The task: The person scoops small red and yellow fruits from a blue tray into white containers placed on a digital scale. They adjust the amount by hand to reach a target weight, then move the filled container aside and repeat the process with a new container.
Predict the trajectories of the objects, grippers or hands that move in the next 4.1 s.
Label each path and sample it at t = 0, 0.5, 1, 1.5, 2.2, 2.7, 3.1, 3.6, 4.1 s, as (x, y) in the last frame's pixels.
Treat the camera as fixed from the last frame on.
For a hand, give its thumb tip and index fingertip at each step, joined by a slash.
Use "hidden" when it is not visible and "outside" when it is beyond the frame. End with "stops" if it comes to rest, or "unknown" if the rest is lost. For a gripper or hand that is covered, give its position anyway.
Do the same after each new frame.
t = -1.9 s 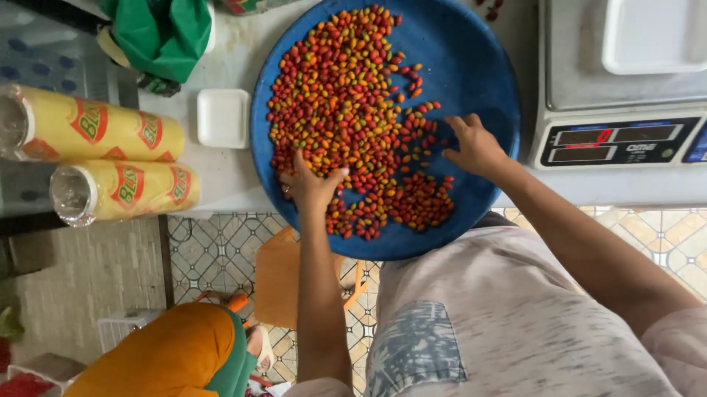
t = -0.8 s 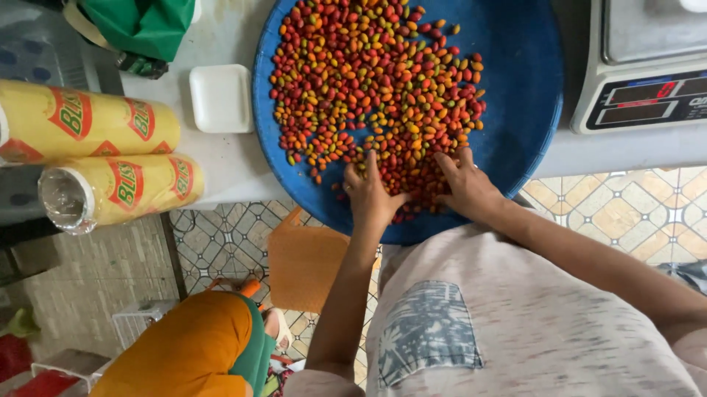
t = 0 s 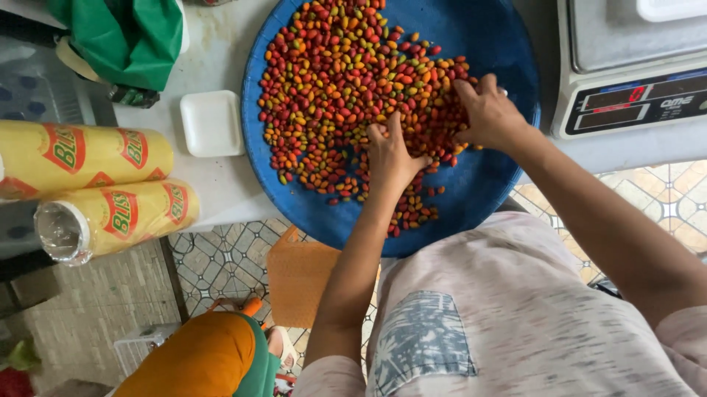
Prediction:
handful of small red and yellow fruits: (442, 127) (436, 131) (450, 120) (477, 112) (490, 99) (486, 93) (498, 87) (494, 97) (510, 98)
left hand: (432, 158)/(397, 113) (446, 143)/(432, 117) (431, 112)/(426, 104) (430, 113)/(421, 104) (502, 132)/(489, 125) (499, 122)/(495, 113) (479, 124)/(487, 103) (457, 19)/(467, 17) outside
right hand: (455, 146)/(456, 80) (443, 115)/(437, 112) (472, 91)/(446, 95) (492, 77)/(463, 78) (502, 77)/(469, 66) (514, 65)/(468, 64) (527, 53)/(473, 52) (519, 66)/(479, 70) (532, 69)/(498, 71)

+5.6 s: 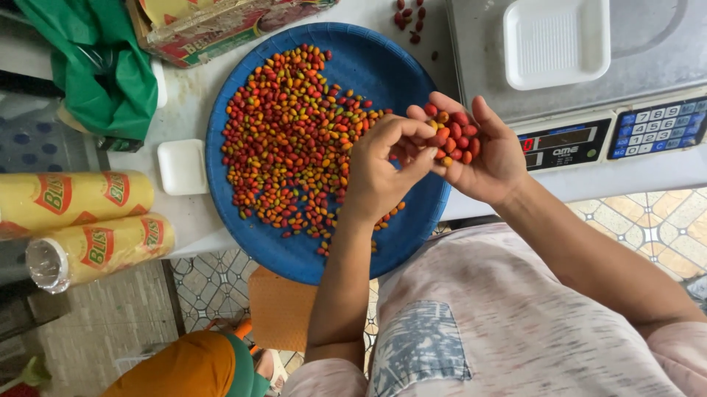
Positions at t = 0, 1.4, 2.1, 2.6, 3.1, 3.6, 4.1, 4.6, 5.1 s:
handful of small red and yellow fruits: (452, 136) (542, 32) (543, 45) stops
left hand: (435, 147)/(432, 128) (527, 39)/(518, 39) (503, 36)/(512, 38) (518, 43)/(529, 40) (479, 43)/(493, 31) (443, 67)/(453, 56) (331, 119)/(327, 107) (334, 219)/(304, 194) (352, 253)/(323, 209)
right hand: (480, 100)/(434, 93) (543, 15)/(538, 31) outside/(553, 10) (555, 19)/(556, 25) (572, 9)/(564, 9) (540, 21)/(536, 20) (510, 35)/(506, 25) (403, 158)/(406, 124) (397, 189)/(406, 154)

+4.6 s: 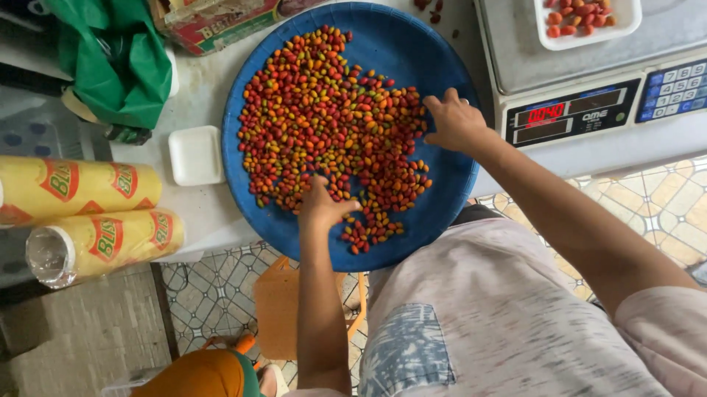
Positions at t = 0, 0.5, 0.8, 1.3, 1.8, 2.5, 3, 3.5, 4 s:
handful of small red and yellow fruits: hidden hidden hidden (391, 180) (400, 168) (417, 152) (431, 138) (439, 128) (566, 5)
small handful of red and yellow fruits: hidden hidden hidden hidden (388, 169) (385, 154) (389, 150) (410, 135) (467, 100)
left hand: (358, 206)/(324, 183) (378, 240)/(345, 197) (389, 227)/(357, 188) (404, 203)/(378, 173) (412, 166)/(398, 160) (382, 133)/(385, 137) (385, 126)/(389, 134) (405, 113)/(410, 120) (470, 73)/(473, 85)
right hand: (426, 142)/(427, 107) (420, 174)/(429, 138) (413, 187)/(422, 152) (398, 194)/(402, 165) (404, 155)/(401, 161) (414, 139)/(403, 140) (432, 110)/(406, 125) (428, 111)/(417, 114) outside

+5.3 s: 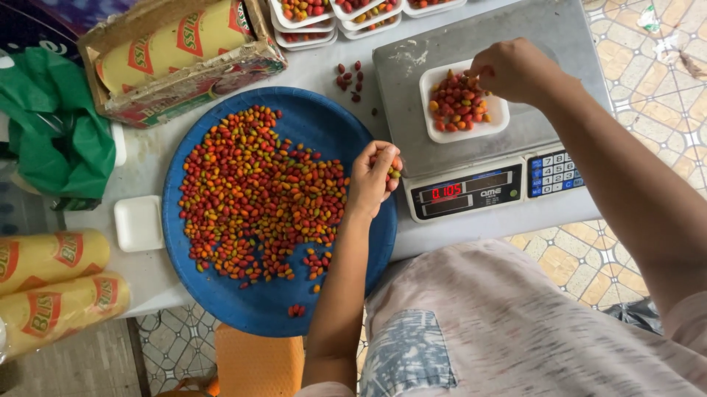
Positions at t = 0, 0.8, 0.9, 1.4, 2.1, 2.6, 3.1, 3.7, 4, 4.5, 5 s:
handful of small red and yellow fruits: (461, 97) (461, 97) (461, 97) (461, 97) (461, 97) (445, 88) (462, 96) stops
small handful of red and yellow fruits: (394, 168) (341, 178) (341, 182) (351, 188) hidden hidden hidden hidden hidden hidden hidden
left hand: (394, 147)/(397, 156) (353, 181)/(350, 181) (355, 186)/(350, 183) (350, 191)/(353, 184) (406, 125)/(413, 128) (476, 92)/(483, 89) (430, 104)/(427, 108) (383, 124)/(379, 115) (319, 191)/(309, 183) (326, 228)/(306, 213) (336, 224)/(337, 212)
right hand: (485, 77)/(469, 83) (449, 88)/(444, 85) (441, 93)/(438, 91) (464, 82)/(462, 84) (486, 72)/(478, 75) (507, 82)/(501, 88) (496, 94)/(495, 93) (508, 78)/(508, 81) (405, 169)/(402, 160) (349, 221)/(347, 199) (353, 214)/(346, 200)

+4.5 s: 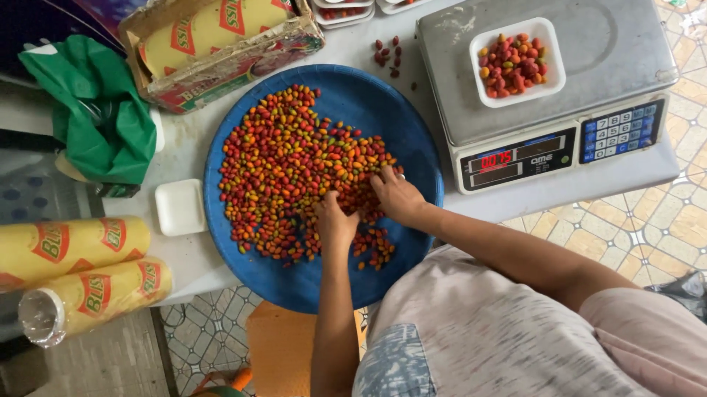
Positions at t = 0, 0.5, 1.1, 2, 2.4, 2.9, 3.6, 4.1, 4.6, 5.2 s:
white foam tray: (517, 62) (517, 62) (517, 62) (517, 62) (517, 62) (517, 62) (517, 62) (517, 62) (502, 62) (495, 31)
handful of small red and yellow fruits: (511, 65) (511, 65) (511, 65) (511, 65) (511, 65) (511, 65) (511, 65) (511, 65) (498, 63) (491, 32)
left hand: (361, 211)/(339, 196) (371, 206)/(370, 194) (370, 195)/(372, 191) (383, 175)/(386, 174) (387, 172)/(390, 170) (397, 174)/(398, 171) (421, 189)/(424, 184) (382, 195)/(384, 190) (394, 176)/(396, 170) (379, 180)/(380, 177)
right hand: (381, 205)/(378, 182) (385, 197)/(377, 184) (390, 182)/(385, 175) (548, 24)/(529, 24) (517, 55)/(499, 62) (535, 52)/(523, 51) (436, 170)/(424, 171) (546, 75)/(553, 70) (532, 86)/(529, 80) (526, 59)/(523, 55)

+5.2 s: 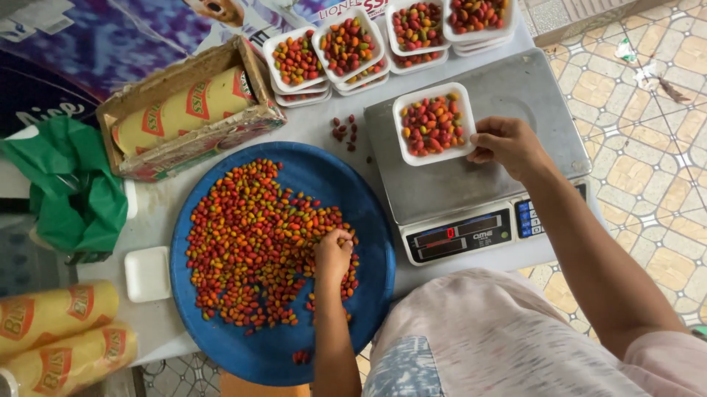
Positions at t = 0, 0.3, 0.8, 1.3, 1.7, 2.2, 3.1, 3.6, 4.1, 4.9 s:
white foam tray: (435, 124) (444, 103) (432, 92) (410, 11) (414, 16) (416, 28) (404, 23) hidden hidden hidden
white foam tray: (148, 273) (148, 273) (148, 273) (148, 273) (148, 273) (148, 273) (148, 273) (148, 273) (174, 258) (274, 232)
handful of small red and yellow fruits: (432, 125) (441, 104) (430, 93) (409, 12) (413, 16) (414, 28) (403, 24) hidden hidden hidden
left hand: (349, 241)/(350, 237) (353, 248)/(349, 240) (401, 118)/(393, 114) (385, 48)/(388, 52) (385, 49)/(385, 48) (380, 56)/(385, 57) (340, 185)/(341, 186) (168, 283)/(146, 289) (159, 279)/(152, 282) (234, 229)/(234, 217)
right hand: (472, 138)/(471, 134) (480, 122)/(480, 118) (472, 107)/(468, 104) (506, 29)/(515, 22) (517, 19)/(516, 11) (515, 26)/(517, 14) (415, 129)/(406, 120) (279, 259)/(286, 256) (268, 282)/(274, 278) (317, 229)/(318, 212)

